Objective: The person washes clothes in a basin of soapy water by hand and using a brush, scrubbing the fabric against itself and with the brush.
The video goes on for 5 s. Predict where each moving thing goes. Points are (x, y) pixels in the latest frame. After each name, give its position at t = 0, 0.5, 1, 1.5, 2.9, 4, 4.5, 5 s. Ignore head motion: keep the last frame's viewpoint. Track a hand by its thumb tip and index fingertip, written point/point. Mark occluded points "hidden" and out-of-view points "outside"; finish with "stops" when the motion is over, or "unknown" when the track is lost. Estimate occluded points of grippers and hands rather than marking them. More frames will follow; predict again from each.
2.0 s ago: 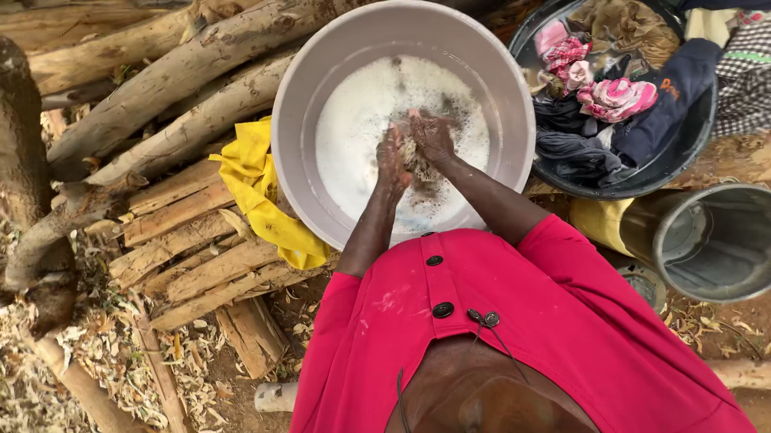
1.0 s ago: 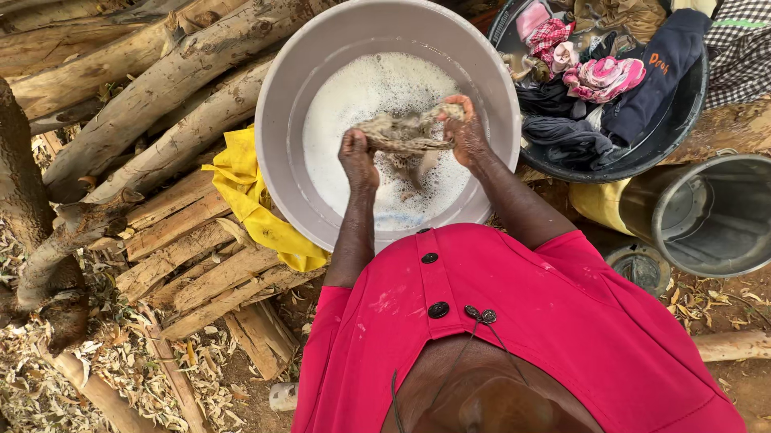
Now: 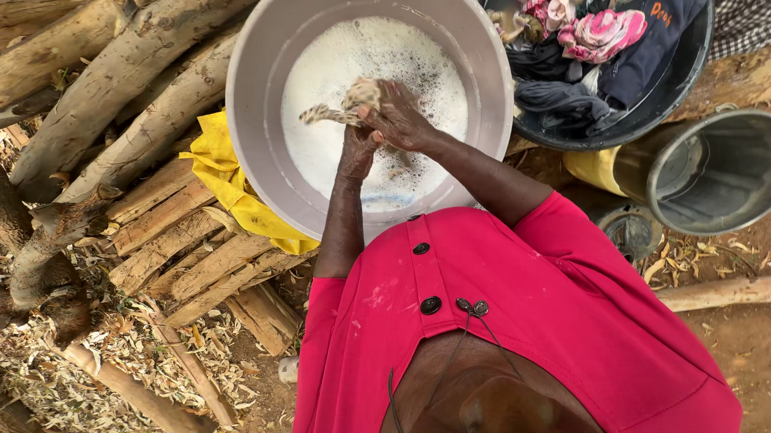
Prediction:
beige leopard-print cloth: (359, 101) (303, 120) (311, 143) (328, 147) (341, 135) (361, 89) (369, 106) (360, 123)
blue and black scrub brush: hidden (381, 189) (381, 189) (381, 189) (381, 189) hidden (371, 207) (417, 173)
left hand: (377, 138)/(368, 95) (289, 121)/(285, 117) (319, 150)/(308, 149) (337, 154)/(338, 148) (350, 139)/(349, 133) (349, 118)/(339, 105) (354, 118)/(347, 115) (330, 115)/(335, 130)
right hand: (366, 121)/(360, 104) (418, 117)/(428, 103) (380, 109)/(384, 84) (376, 161)/(378, 156) (377, 159)/(375, 138) (369, 192)/(357, 172) (352, 194)/(359, 184) (397, 169)/(401, 154)

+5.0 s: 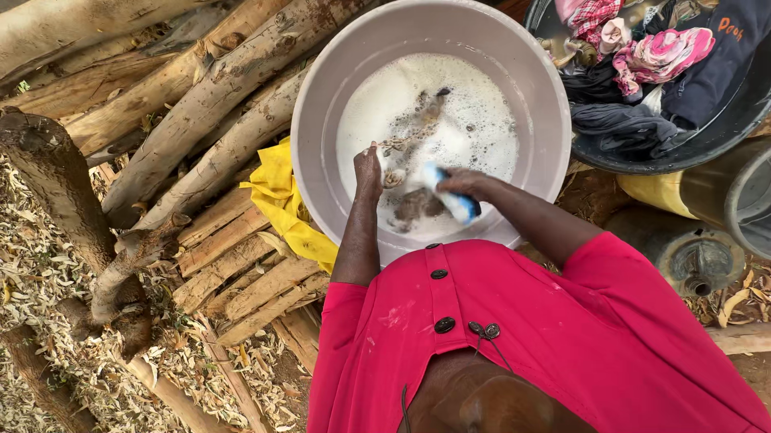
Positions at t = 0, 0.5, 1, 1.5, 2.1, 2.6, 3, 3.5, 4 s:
beige leopard-print cloth: (400, 147) (394, 164) (394, 176) (404, 170) (403, 160) (392, 138) (382, 132) (397, 159) (409, 171)
blue and black scrub brush: (453, 194) (404, 138) (403, 147) (395, 127) (419, 136) (432, 109) (408, 105) (387, 127) (405, 141)
left hand: (372, 142)/(377, 155) (371, 155)/(378, 160) (371, 171)/(375, 172) (379, 167)/(383, 171) (379, 159)/(381, 160) (368, 130)/(375, 133) (389, 160)/(398, 144) (389, 163)/(384, 154) (389, 175)/(395, 157)
right hand: (437, 189)/(442, 173) (402, 142)/(398, 134) (407, 153)/(400, 139) (401, 153)/(394, 131) (427, 157)/(424, 136) (431, 125)/(439, 95) (424, 131)/(421, 97) (399, 151)/(391, 127) (411, 149)/(408, 133)

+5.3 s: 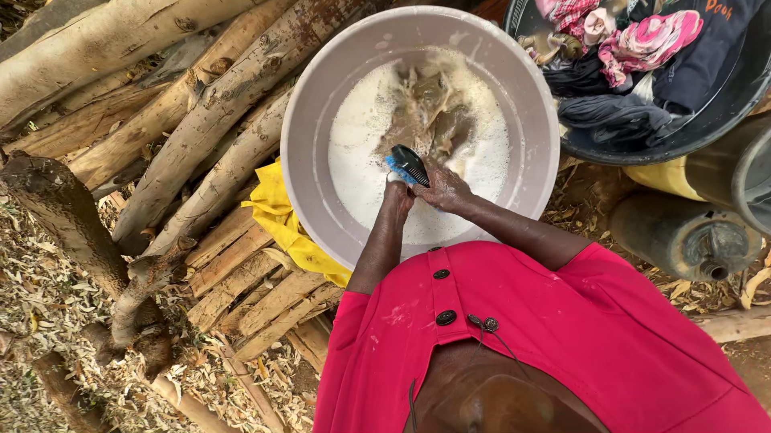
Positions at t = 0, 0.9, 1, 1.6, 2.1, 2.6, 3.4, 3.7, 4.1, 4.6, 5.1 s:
beige leopard-print cloth: (404, 183) (393, 169) (393, 176) (399, 159) (403, 156) (406, 160) (392, 166) (391, 168) (395, 164) (400, 160) (404, 156)
blue and black scrub brush: (408, 167) (399, 132) (400, 153) (405, 116) (429, 122) (426, 115) (382, 149) (389, 148) (383, 162) (389, 106) (450, 90)
left hand: (403, 164)/(410, 160) (378, 166)/(375, 160) (375, 161)/(380, 159) (380, 158)/(377, 151) (396, 151)/(407, 131) (408, 167)/(404, 155) (380, 158)/(381, 153) (374, 143)/(387, 154) (372, 142)/(384, 147) (381, 133)/(391, 135) (372, 147)/(387, 140)
right hand: (410, 187)/(421, 157) (413, 159)/(409, 127) (407, 173)/(393, 139) (415, 156)/(417, 118) (430, 112)/(420, 120) (421, 126)/(433, 109) (373, 159)/(386, 121) (379, 144)/(391, 110) (382, 179)/(387, 139) (389, 138)/(403, 103) (443, 97)/(461, 69)

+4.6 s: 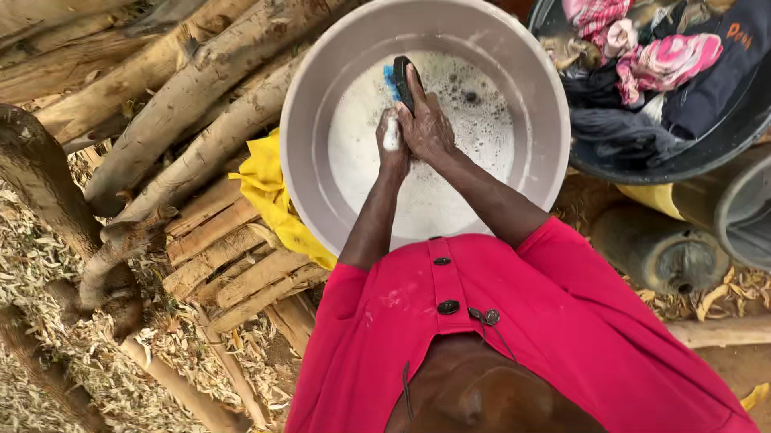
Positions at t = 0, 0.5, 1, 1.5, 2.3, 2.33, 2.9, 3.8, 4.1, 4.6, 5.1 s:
beige leopard-print cloth: (407, 144) (412, 141) (407, 171) (399, 162) (384, 144) (388, 149) (403, 139) (400, 146) (391, 159) (393, 156) (399, 149)
blue and black scrub brush: (402, 87) (466, 74) (387, 107) (393, 139) (391, 119) (397, 129) (421, 99) (415, 134) (394, 138) (417, 146) (431, 149)
left hand: (391, 115)/(400, 117) (379, 129)/(395, 122) (387, 134)/(396, 129) (390, 126)/(397, 118) (373, 130)/(374, 126) (374, 130)/(377, 130) (383, 143)/(387, 148) (383, 147)/(378, 136) (384, 139)/(382, 141) (405, 139)/(394, 141) (411, 128)/(409, 118)
right hand: (399, 120)/(417, 84) (459, 81)/(480, 53) (386, 122)/(393, 84) (400, 154)/(404, 112) (398, 143)/(398, 104) (403, 144)/(404, 108) (419, 131)/(422, 100) (409, 146)/(406, 112) (406, 144)/(409, 111) (414, 153)/(404, 143) (427, 148)/(421, 142)

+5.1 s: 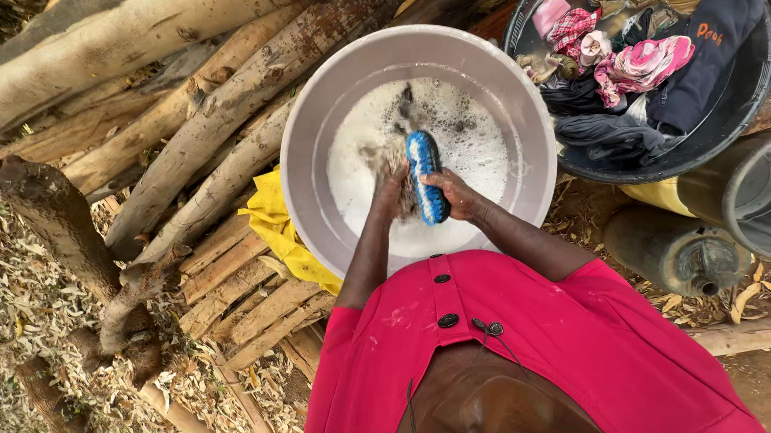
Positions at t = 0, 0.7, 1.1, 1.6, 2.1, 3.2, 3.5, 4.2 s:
beige leopard-print cloth: (395, 178) (427, 185) (417, 184) (411, 154) (410, 173) (410, 184) (407, 179) (400, 169)
blue and black scrub brush: (425, 177) (470, 106) (454, 115) (445, 119) (443, 127) (435, 122) (450, 103) (437, 121)
left hand: (406, 158)/(404, 149) (414, 174)/(418, 173) (399, 172)/(393, 169) (396, 180)/(379, 174) (385, 172)/(389, 175) (394, 165)/(393, 166) (380, 171)/(383, 175) (370, 166)/(375, 170)
right hand: (421, 176)/(415, 170) (438, 157)/(448, 117) (435, 149)/(427, 126) (435, 141)/(448, 113) (424, 153)/(425, 144) (414, 167)/(410, 142) (433, 139)/(436, 114) (421, 149)/(423, 130)

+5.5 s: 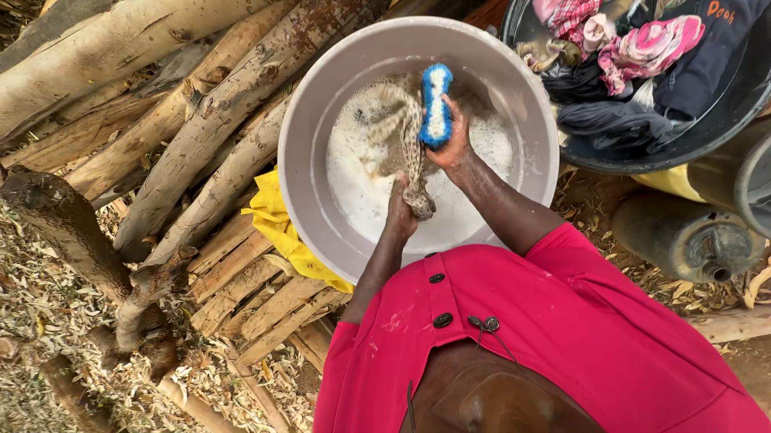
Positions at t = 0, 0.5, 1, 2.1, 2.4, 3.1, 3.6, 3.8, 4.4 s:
beige leopard-print cloth: (413, 162) (416, 182) (412, 190) (400, 171) (390, 159) (391, 159) (387, 163) (381, 162) (405, 159)
blue and black scrub brush: (436, 106) (419, 123) (395, 159) (451, 154) stops
left hand: (400, 173)/(421, 180) (408, 169)/(399, 162) (397, 185)/(393, 177) (390, 171)/(383, 160) (367, 151)/(360, 144) (381, 152)/(393, 146) (379, 145)/(386, 136) (375, 144)/(382, 135) (402, 160)/(405, 148)
right hand: (447, 100)/(432, 105) (419, 143)/(425, 109) (407, 184)/(403, 154) (433, 177)/(432, 113) (411, 168)/(408, 142) (392, 135)/(392, 145) (384, 155)/(384, 149) (383, 157)/(382, 149) (395, 136)/(402, 132)

